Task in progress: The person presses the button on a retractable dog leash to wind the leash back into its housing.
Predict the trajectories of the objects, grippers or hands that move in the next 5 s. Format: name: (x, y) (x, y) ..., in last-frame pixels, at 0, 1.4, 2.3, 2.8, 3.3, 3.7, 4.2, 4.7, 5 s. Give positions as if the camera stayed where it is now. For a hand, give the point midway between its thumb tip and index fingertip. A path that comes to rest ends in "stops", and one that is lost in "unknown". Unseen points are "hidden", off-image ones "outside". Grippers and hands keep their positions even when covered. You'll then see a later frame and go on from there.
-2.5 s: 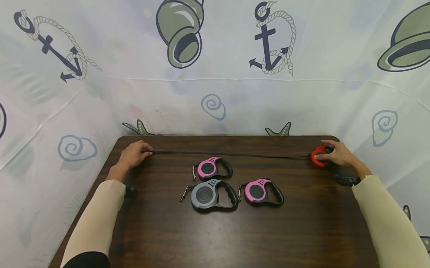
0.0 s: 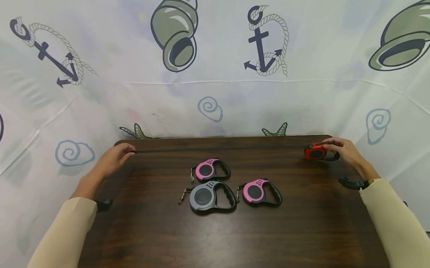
red retractable dog leash: (318, 153) (321, 151) (317, 150) (313, 149) (307, 150) (301, 151) (295, 153) (290, 154) (286, 155)
left hand: (129, 153) (124, 153) (127, 152) (131, 153) (134, 152) (137, 153) (140, 155) (145, 155) (148, 155)
right hand: (317, 144) (324, 141) (319, 140) (313, 140) (307, 141) (301, 142) (296, 143) (291, 144) (288, 145)

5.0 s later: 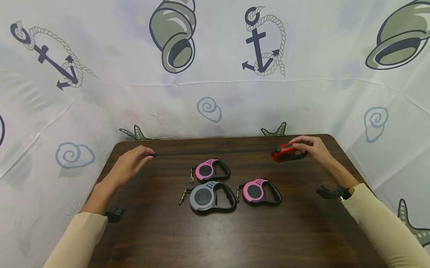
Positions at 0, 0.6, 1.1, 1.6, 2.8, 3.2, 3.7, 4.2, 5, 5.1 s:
red retractable dog leash: (285, 154) (279, 155) (276, 156) (270, 156) (259, 159) (255, 160) (251, 160) (245, 161) (236, 164) (236, 164)
left hand: (147, 156) (153, 155) (154, 155) (159, 154) (174, 156) (181, 157) (187, 159) (193, 161) (206, 163) (208, 163)
right hand: (286, 144) (280, 145) (276, 145) (272, 146) (259, 148) (255, 149) (251, 150) (246, 151) (237, 154) (236, 154)

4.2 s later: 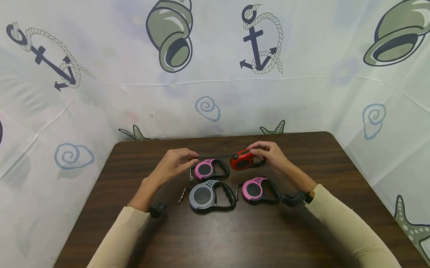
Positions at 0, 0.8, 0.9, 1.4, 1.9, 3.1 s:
red retractable dog leash: (243, 160) (235, 162) (234, 163) (232, 163) (234, 163) hidden
left hand: (192, 161) (205, 162) (207, 162) (212, 162) (216, 162) unknown
right hand: (244, 149) (235, 152) stops

